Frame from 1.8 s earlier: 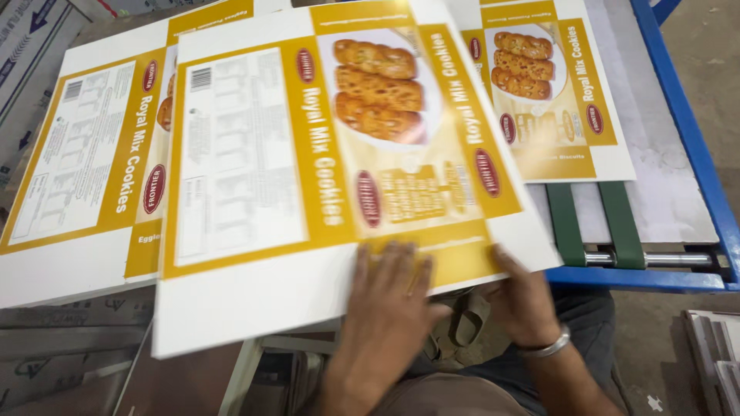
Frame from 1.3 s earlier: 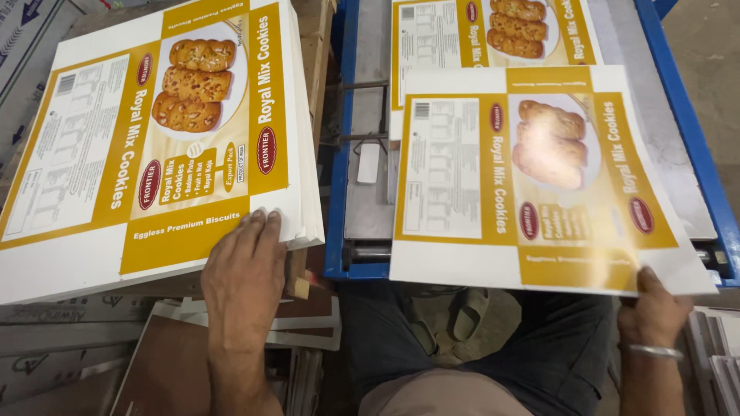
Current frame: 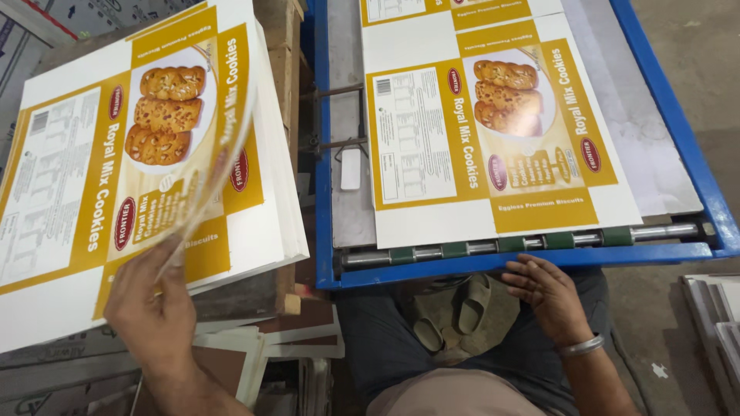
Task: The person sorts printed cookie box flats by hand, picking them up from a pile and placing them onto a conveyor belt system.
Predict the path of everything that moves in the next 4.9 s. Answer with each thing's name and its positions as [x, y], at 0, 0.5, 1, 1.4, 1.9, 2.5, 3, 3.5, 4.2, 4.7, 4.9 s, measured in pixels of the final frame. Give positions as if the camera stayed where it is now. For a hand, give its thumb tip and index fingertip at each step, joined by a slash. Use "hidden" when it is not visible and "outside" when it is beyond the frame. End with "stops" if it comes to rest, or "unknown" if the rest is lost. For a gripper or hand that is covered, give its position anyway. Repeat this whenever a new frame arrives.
printed cookie box flat: [127, 179] [276, 198] [481, 168] [506, 203] [501, 171] [437, 21] stops
printed cookie box flat: [243, 202] [243, 202] [243, 202] [243, 202] [243, 202] [121, 179] [279, 192] [478, 166] [500, 189] [483, 140] [421, 21]
left hand: [189, 264]/[179, 240] [446, 316]/[425, 263] [262, 266]/[243, 230] [259, 263]/[244, 237] [261, 272]/[248, 248] [184, 264]/[177, 236] [450, 316]/[436, 266] [268, 262]/[248, 230] [258, 270]/[245, 244] [267, 277]/[250, 247] [223, 282]/[219, 246]
right hand: [533, 263]/[519, 255] [462, 259]/[453, 233] [618, 236]/[633, 218] [650, 299]/[659, 281] [639, 250]/[646, 240] [544, 264]/[528, 259] [460, 260]/[448, 236] [614, 227]/[627, 210] [646, 275]/[658, 260] [585, 229]/[574, 226] [558, 250]/[543, 245]

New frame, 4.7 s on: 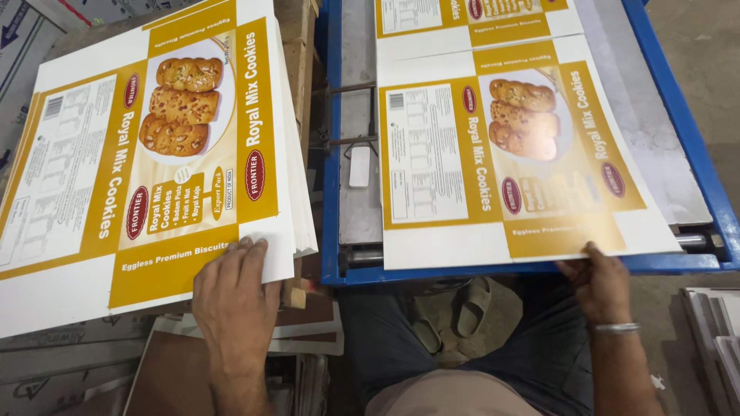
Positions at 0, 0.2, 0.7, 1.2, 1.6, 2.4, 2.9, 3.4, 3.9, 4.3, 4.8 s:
printed cookie box flat: [509, 150] [467, 31] [467, 31] [467, 31] [467, 31] [467, 31] [467, 31] hidden hidden hidden hidden
printed cookie box flat: [141, 168] [145, 167] [281, 193] [476, 171] [519, 206] [513, 160] [469, 25] stops
printed cookie box flat: hidden hidden [136, 159] [136, 159] [136, 159] [140, 162] [143, 165] [330, 186] [516, 171] [517, 205] [508, 161]
left hand: [276, 274]/[262, 242] [233, 276]/[232, 240] [451, 307]/[438, 261] [294, 255]/[266, 219] [276, 250]/[264, 220] [279, 267]/[266, 235] [228, 254]/[225, 224] [394, 302]/[364, 251] [272, 246]/[259, 216] [269, 259]/[256, 230] [275, 267]/[260, 234]
right hand: [592, 244]/[580, 241] [564, 263]/[549, 258] [473, 278]/[457, 247] [617, 243]/[630, 225] [654, 306]/[666, 288] [602, 245]/[595, 239] [536, 261]/[519, 248] [515, 241]/[507, 225] [649, 257]/[661, 241] [658, 313]/[669, 295] [623, 239]/[623, 231]

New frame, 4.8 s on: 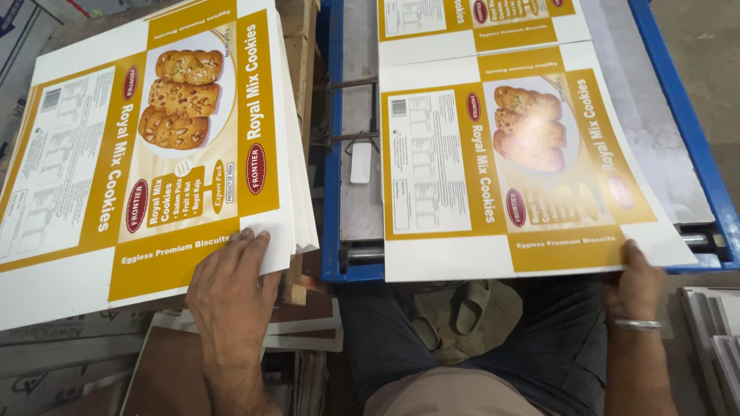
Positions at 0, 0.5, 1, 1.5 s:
printed cookie box flat: [515, 164] [502, 103] stops
printed cookie box flat: [139, 164] [143, 162] [291, 186] [489, 171]
left hand: [277, 269]/[262, 235] [222, 264]/[216, 228] [451, 309]/[442, 261] [289, 260]/[269, 226]
right hand: [628, 241]/[628, 232] [556, 264]/[539, 255] [466, 270]/[452, 241] [625, 243]/[635, 221]

